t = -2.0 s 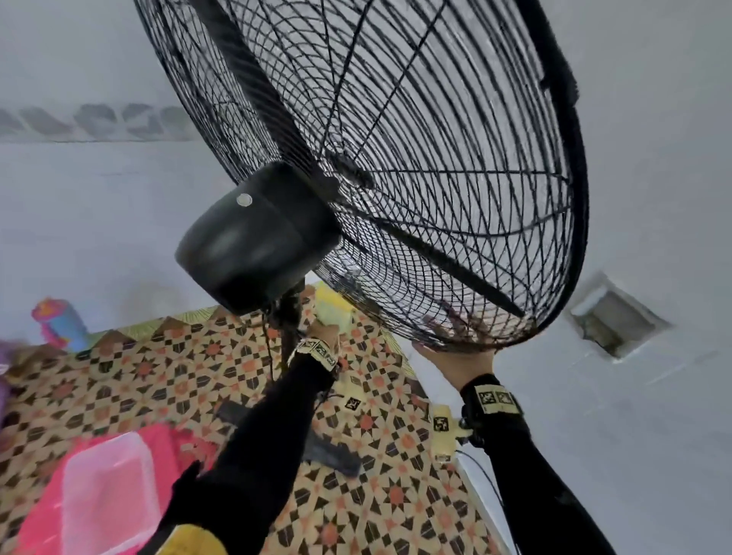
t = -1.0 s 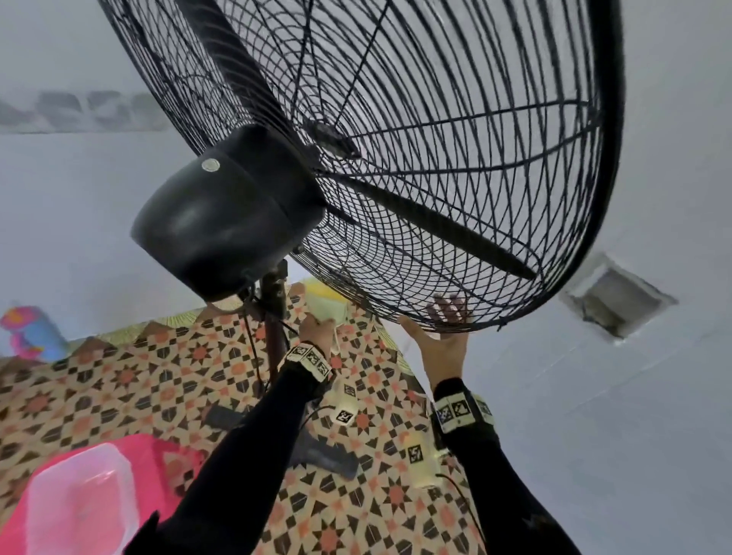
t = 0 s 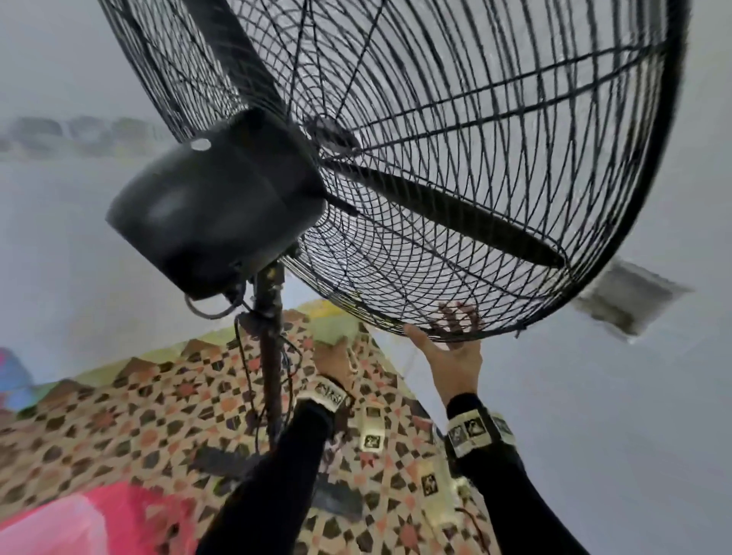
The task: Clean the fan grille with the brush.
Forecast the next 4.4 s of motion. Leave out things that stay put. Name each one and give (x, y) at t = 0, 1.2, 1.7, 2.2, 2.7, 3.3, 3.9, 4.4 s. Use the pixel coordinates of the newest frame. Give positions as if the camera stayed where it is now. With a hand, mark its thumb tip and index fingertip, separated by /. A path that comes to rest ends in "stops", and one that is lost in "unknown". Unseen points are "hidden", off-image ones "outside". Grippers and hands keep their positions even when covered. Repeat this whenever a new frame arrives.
green brush with yellow bristles: (333, 323) (328, 307) (323, 305) (324, 289) (340, 297) (322, 289) (316, 288) (312, 273)
left hand: (346, 342)/(351, 351) (313, 325)/(308, 314) (319, 327)/(313, 317) (321, 315)/(310, 292) (329, 315)/(326, 298) (313, 312)/(305, 293) (307, 310)/(298, 289) (300, 295)/(291, 276)

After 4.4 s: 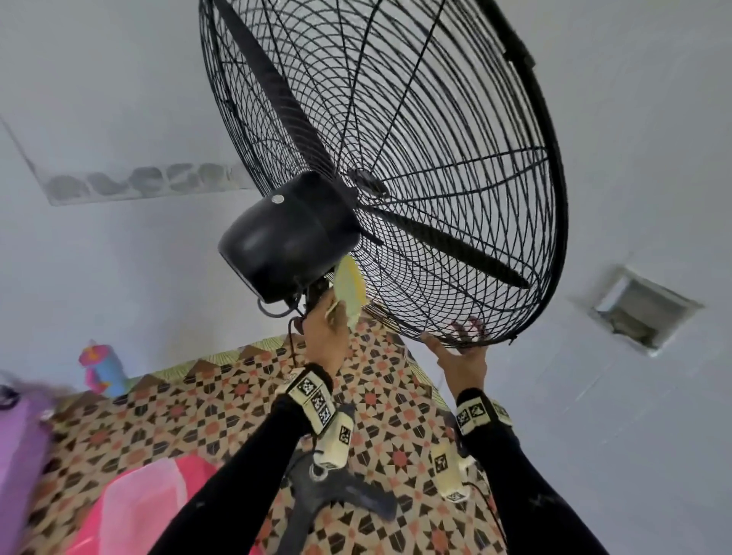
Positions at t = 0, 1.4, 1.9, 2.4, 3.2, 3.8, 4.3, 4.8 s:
green brush with yellow bristles: (350, 287) (360, 284) (349, 285) (349, 282) (354, 291) (368, 306) (383, 335) (365, 310)
left hand: (340, 304)/(334, 290) (357, 298)/(349, 292) (339, 305)/(338, 294) (338, 295)/(336, 280) (339, 304)/(327, 274) (352, 314)/(350, 279) (366, 341)/(366, 308) (352, 321)/(342, 292)
right hand: (424, 333)/(462, 329) (464, 305)/(502, 299) (463, 317)/(505, 306) (460, 316)/(506, 312) stops

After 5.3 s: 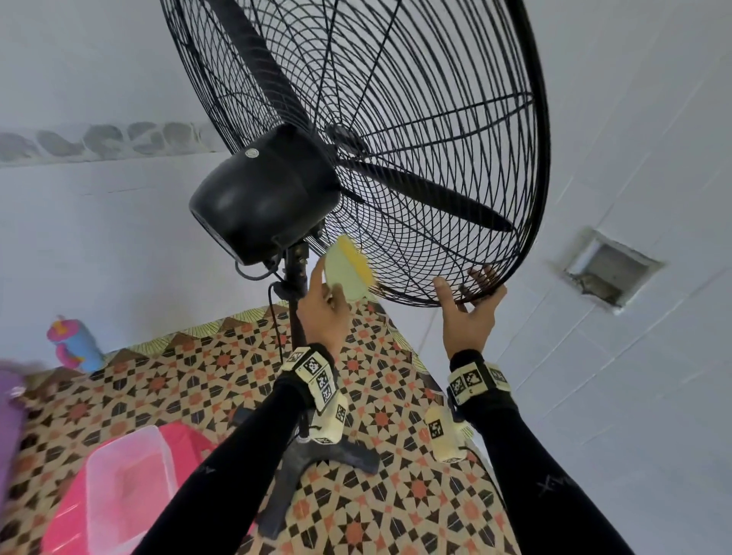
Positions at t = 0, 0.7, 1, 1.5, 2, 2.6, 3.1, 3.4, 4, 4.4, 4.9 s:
green brush with yellow bristles: (349, 270) (366, 298) (373, 309) (390, 317) (378, 319) (386, 314) (344, 311) (362, 314) (423, 329) (414, 331) (412, 335)
black pedestal fan: (342, 151) (345, 157) (348, 158) (348, 157) (349, 160) (347, 157) (346, 156) (345, 157) (348, 159) (371, 170) (372, 169)
left hand: (336, 286)/(321, 258) (352, 311)/(348, 305) (364, 323)/(357, 313) (397, 338)/(391, 334) (385, 337)/(382, 335) (385, 332)/(382, 323) (354, 328)/(343, 325) (359, 338)/(355, 324) (429, 357)/(428, 351) (430, 353)/(424, 347) (422, 363)/(417, 351)
right hand: (441, 276)/(482, 274) (438, 278)/(482, 276) (438, 279)/(483, 276) (437, 282)/(479, 276) (435, 286)/(484, 276) (435, 283)/(486, 274) (435, 282)/(479, 276) (432, 285)/(479, 281) (452, 281)/(479, 247) (450, 294)/(490, 273) (450, 290)/(485, 267)

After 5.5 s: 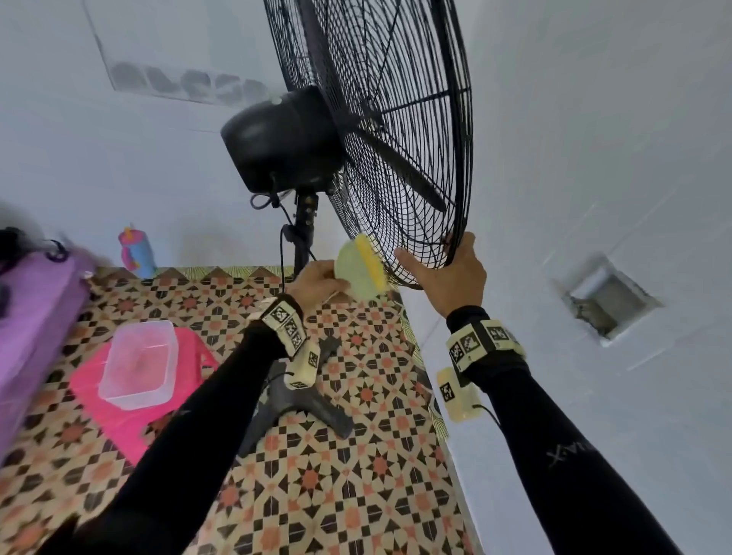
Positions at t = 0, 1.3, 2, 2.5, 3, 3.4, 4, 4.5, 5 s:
green brush with yellow bristles: (361, 268) (359, 258) (363, 247) (363, 247) (365, 247) (362, 245) (342, 234) (353, 223) (349, 208)
black pedestal fan: (357, 124) (353, 120) (355, 115) (353, 115) (351, 114) (350, 114) (340, 106) stops
left hand: (345, 289)/(345, 272) (344, 275)/(346, 258) (347, 266)/(351, 247) (348, 263)/(354, 247) (345, 261)/(351, 247) (341, 258)/(348, 246) (329, 246)/(334, 233) (335, 234)/(341, 219) (331, 219)/(337, 201)
right hand: (399, 251)/(444, 245) (406, 247)/(447, 239) (412, 243)/(452, 239) (408, 248)/(448, 241) (406, 241)/(451, 237) (405, 242)/(451, 238) (424, 199)/(469, 207) (434, 198)/(469, 208) (433, 201)/(467, 211)

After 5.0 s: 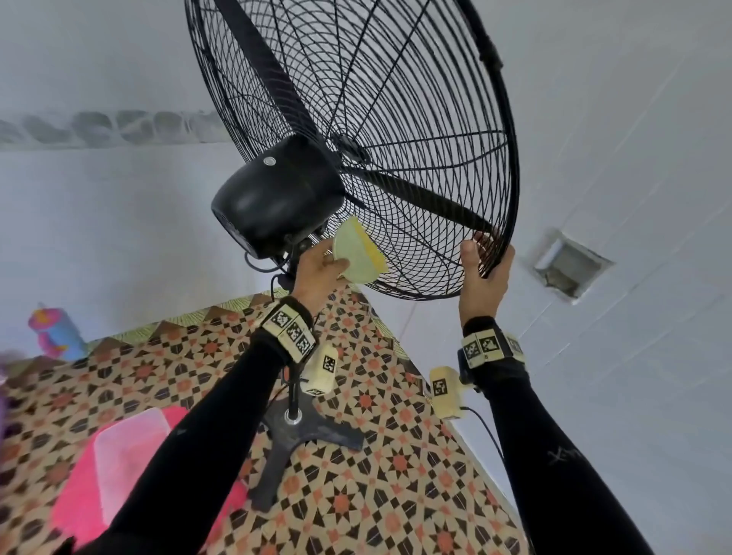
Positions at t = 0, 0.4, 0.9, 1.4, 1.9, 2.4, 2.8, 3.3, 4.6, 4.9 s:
green brush with yellow bristles: (359, 251) (354, 252) (350, 252) (347, 244) (343, 244) (350, 243) (342, 232) (358, 265) (385, 284) (394, 303)
left hand: (346, 266)/(343, 245) (342, 269)/(336, 248) (338, 266)/(332, 246) (332, 258)/(332, 241) (328, 254)/(331, 237) (339, 254)/(332, 234) (328, 247)/(319, 213) (336, 265)/(343, 234) (366, 291)/(359, 260) (379, 310)/(369, 279)

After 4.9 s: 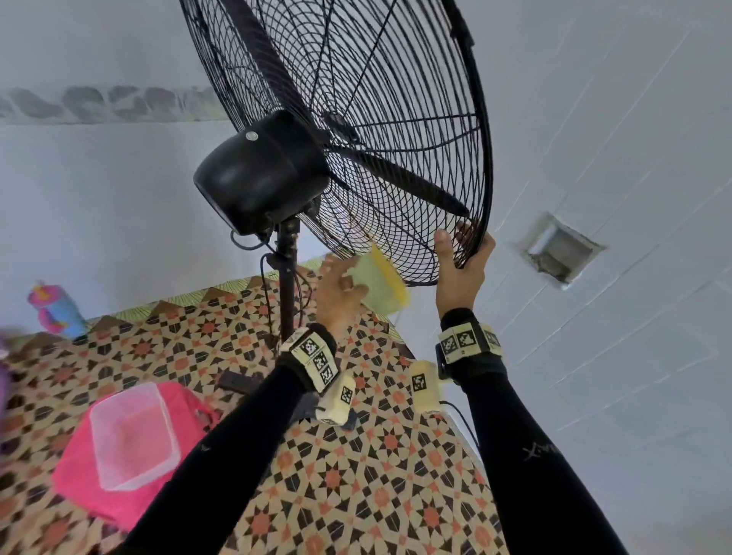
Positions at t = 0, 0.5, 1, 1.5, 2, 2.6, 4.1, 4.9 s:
green brush with yellow bristles: (379, 283) (390, 287) (399, 302) (399, 316) (398, 325) (385, 323) (354, 232) (343, 216)
black pedestal fan: (334, 137) (350, 145) (368, 158) (373, 168) (371, 169) (375, 168) (328, 128) (311, 120)
left hand: (363, 289)/(355, 259) (375, 298)/(366, 266) (386, 314)/(373, 288) (388, 335)/(371, 316) (391, 344)/(376, 331) (394, 341)/(385, 339) (328, 237)/(330, 231) (317, 215)/(320, 212)
right hand: (440, 230)/(467, 227) (436, 237)/(464, 230) (437, 247)/(467, 232) (423, 257)/(462, 245) (425, 260)/(464, 248) (428, 264)/(464, 248) (428, 157)/(488, 145) (437, 115)/(490, 107)

